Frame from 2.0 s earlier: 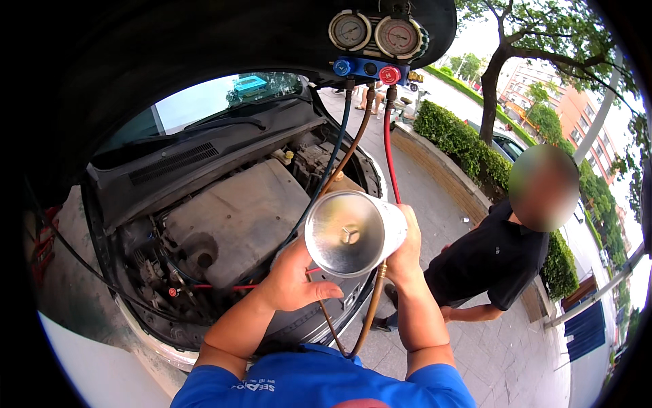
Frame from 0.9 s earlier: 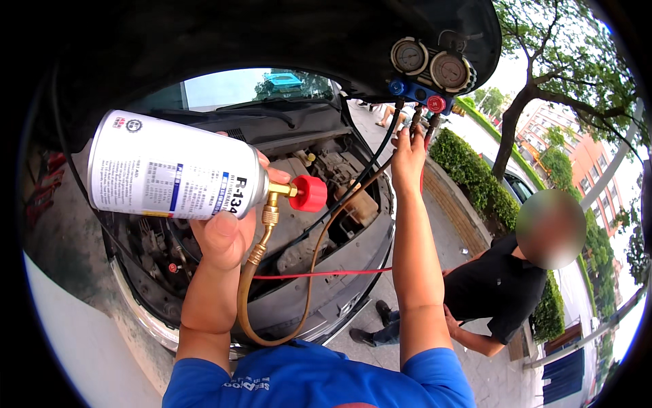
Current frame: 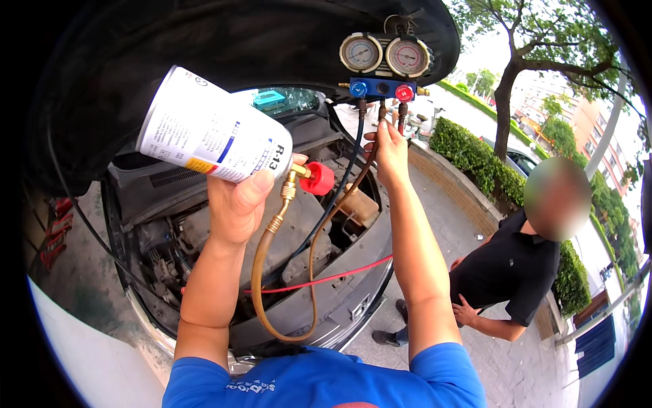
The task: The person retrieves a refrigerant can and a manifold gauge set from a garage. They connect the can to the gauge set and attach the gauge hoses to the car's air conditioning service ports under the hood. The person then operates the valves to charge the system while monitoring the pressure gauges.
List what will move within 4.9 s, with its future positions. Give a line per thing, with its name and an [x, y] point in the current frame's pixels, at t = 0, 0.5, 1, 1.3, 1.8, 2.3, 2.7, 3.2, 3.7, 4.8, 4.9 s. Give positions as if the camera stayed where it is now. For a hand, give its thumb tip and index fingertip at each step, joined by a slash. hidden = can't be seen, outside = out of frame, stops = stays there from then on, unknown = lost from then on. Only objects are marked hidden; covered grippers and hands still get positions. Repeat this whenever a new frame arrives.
white R-134a refrigerant can with red tap: [214, 131] [320, 120] [233, 88] [305, 100] [298, 83] [304, 78] [307, 79] [306, 81] [308, 82] [313, 83] [308, 82]
yellow charging hose: [309, 331] [313, 330] [311, 326] [316, 327] [341, 324] [345, 322] [347, 322] stops
left hand: [251, 171]/[260, 121] [326, 142]/[349, 128] [250, 118]/[293, 92] [304, 118]/[326, 97] [300, 107]/[333, 84] [306, 108]/[336, 86] [313, 110]/[336, 84] [314, 111]/[335, 86] stops
right hand: [382, 122]/[373, 124] [380, 127]/[370, 127] [383, 127]/[375, 133] [375, 124]/[363, 125] [377, 141]/[372, 133] [386, 118]/[370, 71] [382, 121]/[366, 68] [380, 112]/[364, 65] [379, 105]/[364, 64] [383, 121]/[383, 91] [382, 118]/[385, 93]

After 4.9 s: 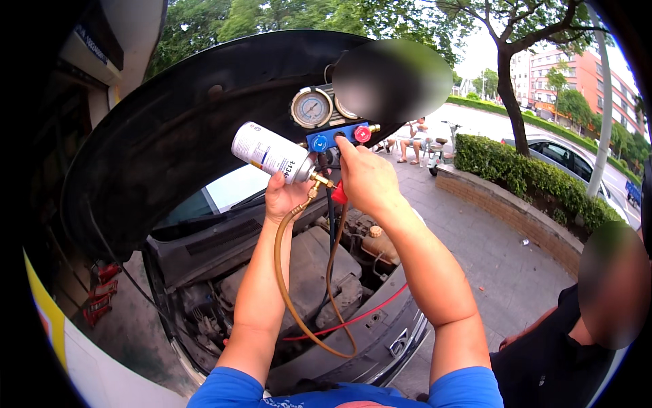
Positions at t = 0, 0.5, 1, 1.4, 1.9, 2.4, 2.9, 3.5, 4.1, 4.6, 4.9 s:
white R-134a refrigerant can with red tap: [273, 153] [272, 155] [272, 153] [275, 152] [223, 197] [193, 311] [219, 325] [255, 313] [270, 236] [280, 230] [285, 234]
yellow charging hose: [349, 356] [345, 355] [343, 352] [345, 354] [335, 361] [324, 353] [334, 344] [364, 331] [379, 319] [383, 320] [393, 309]
left hand: [286, 176]/[299, 146] [281, 180]/[299, 150] [274, 178]/[299, 150] [281, 178]/[302, 148] [243, 216]/[262, 171] [224, 337]/[221, 286] [246, 333]/[252, 318] [278, 329]/[285, 318] [328, 206]/[328, 192] [338, 199]/[349, 193] [336, 198]/[343, 198]
right hand: [346, 163]/[343, 140] [326, 154]/[321, 140] [319, 151]/[325, 143] [314, 148]/[326, 143] [358, 181]/[363, 174] [351, 185]/[357, 179] [345, 181]/[343, 183] [362, 176]/[352, 178] [362, 179]/[349, 182] [357, 181]/[341, 188] [344, 187]/[340, 192]

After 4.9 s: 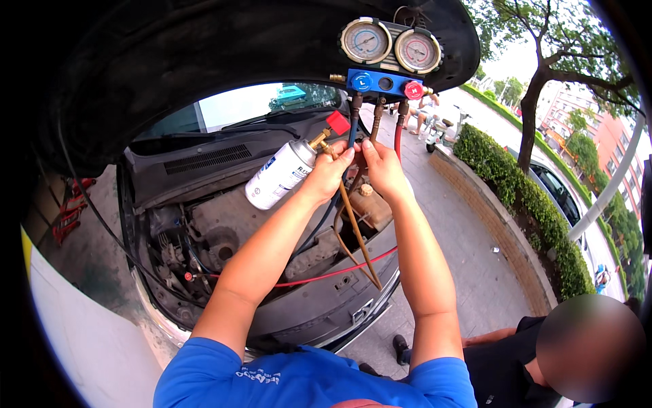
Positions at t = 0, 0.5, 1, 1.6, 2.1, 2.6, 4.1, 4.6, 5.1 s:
white R-134a refrigerant can with red tap: [280, 174] [291, 187] [294, 197] [192, 355] [170, 359] [174, 366] [140, 350] [346, 320] [448, 328]
yellow charging hose: [379, 287] [375, 275] [354, 290] [293, 293] [299, 296] [278, 286] [256, 282] [319, 332] [360, 335]
left hand: [350, 150]/[357, 151] [359, 153]/[365, 154] [347, 173]/[353, 164] [220, 351]/[229, 342] [181, 357]/[188, 353] [182, 369]/[188, 364] [170, 364]/[173, 364] [305, 381]/[312, 359] [296, 368]/[300, 353]
right hand: [364, 141]/[355, 143] [366, 107]/[370, 82] [362, 85]/[371, 66] [280, 294]/[283, 290] [260, 305]/[263, 301] [203, 285]/[207, 280] [213, 300]/[216, 294] [384, 345]/[377, 328] [464, 343]/[461, 337]

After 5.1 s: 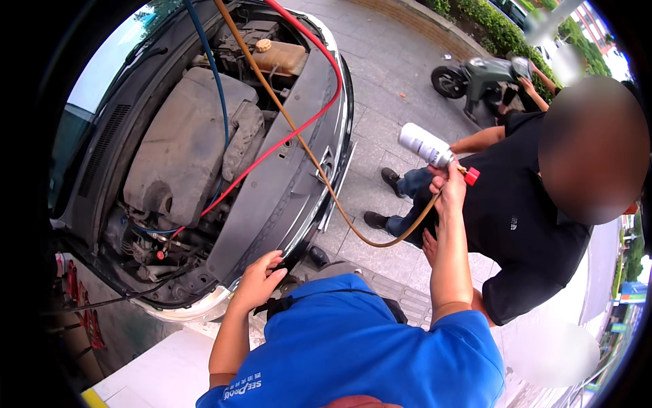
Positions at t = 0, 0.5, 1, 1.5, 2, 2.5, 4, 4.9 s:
white R-134a refrigerant can with red tap: [426, 146] [388, 154] [225, 208] [205, 236] [208, 256] [197, 318] [184, 322] [197, 324]
yellow charging hose: [331, 192] [312, 161] [318, 157] [304, 133] [296, 134] [207, 216] [178, 201] [192, 203]
red hose with quick coupler: [301, 129] [301, 129] [301, 129] [301, 129] [301, 129] [301, 129] [390, 58] [397, 71]
left hand: [283, 270]/[279, 251] [281, 267]/[276, 248] [249, 266]/[207, 228] [200, 277]/[191, 255] [196, 299]/[190, 277] [206, 360]/[199, 334] [193, 356]/[188, 339] [203, 357]/[201, 340]
right hand: [453, 160]/[446, 153] [414, 170]/[414, 157] [254, 264]/[235, 230] [248, 290]/[221, 274] [243, 263]/[232, 253] [191, 235]/[192, 230] [172, 247]/[170, 242] [174, 245]/[175, 244]

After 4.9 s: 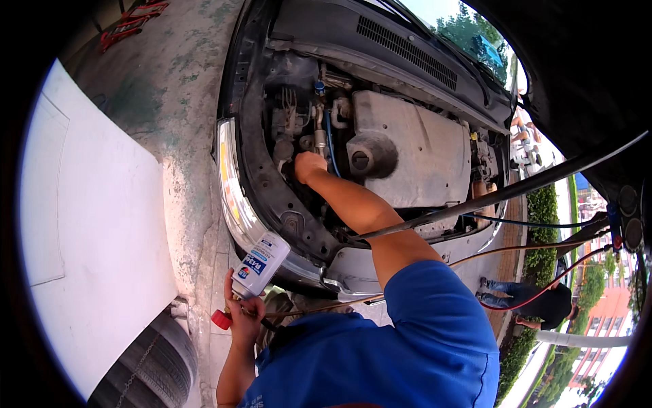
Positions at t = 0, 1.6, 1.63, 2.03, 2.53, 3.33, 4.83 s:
white R-134a refrigerant can with red tap: [261, 264] [277, 251] [275, 252] [217, 263] [221, 253] stops
yellow charging hose: [458, 261] [470, 272] [470, 272] [437, 275] [420, 256] [393, 272] [393, 289]
red hose with quick coupler: [514, 307] [460, 289] [461, 287] [420, 287] [392, 296] [397, 291] [383, 290]
left hand: [224, 296]/[230, 269] [253, 291]/[269, 280] [250, 291]/[266, 282] [203, 299]/[221, 301] [204, 287]/[218, 288] [208, 292]/[224, 295] [207, 290]/[225, 289]
right hand: [304, 168]/[303, 166] [290, 356]/[269, 325] [301, 360]/[276, 329] [428, 61]/[426, 66] [416, 33]/[424, 34] [310, 173]/[309, 169] [310, 163]/[313, 166]

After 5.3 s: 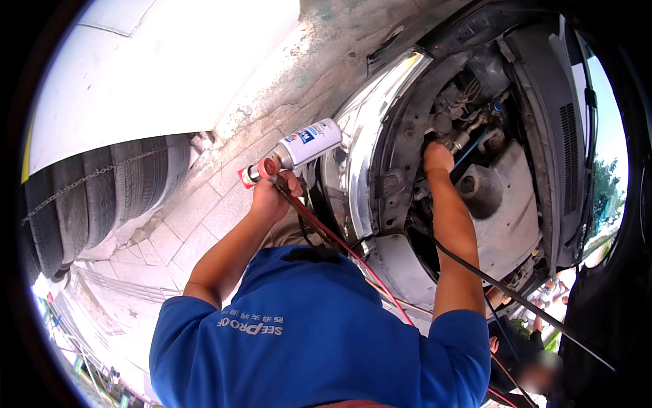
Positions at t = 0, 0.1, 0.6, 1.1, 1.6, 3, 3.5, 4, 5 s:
white R-134a refrigerant can with red tap: [308, 143] [301, 146] [294, 150] [301, 150] [301, 153] [291, 155] stops
yellow charging hose: [413, 306] [417, 305] [431, 300] [429, 288] [429, 288] [428, 287] [428, 288] [428, 287] [437, 287]
red hose with quick coupler: [377, 277] [384, 284] [386, 277] [388, 270] stops
left hand: [269, 161]/[285, 178] [266, 163]/[282, 181] [258, 170]/[272, 167] [265, 166]/[280, 172] [265, 167]/[282, 169] [256, 171]/[272, 174] stops
right hand: [431, 143]/[433, 146] [431, 143]/[430, 148] [498, 108]/[501, 114] [486, 103]/[495, 103] [482, 104]/[489, 102] [489, 103]/[495, 102] [481, 101]/[489, 102] stops

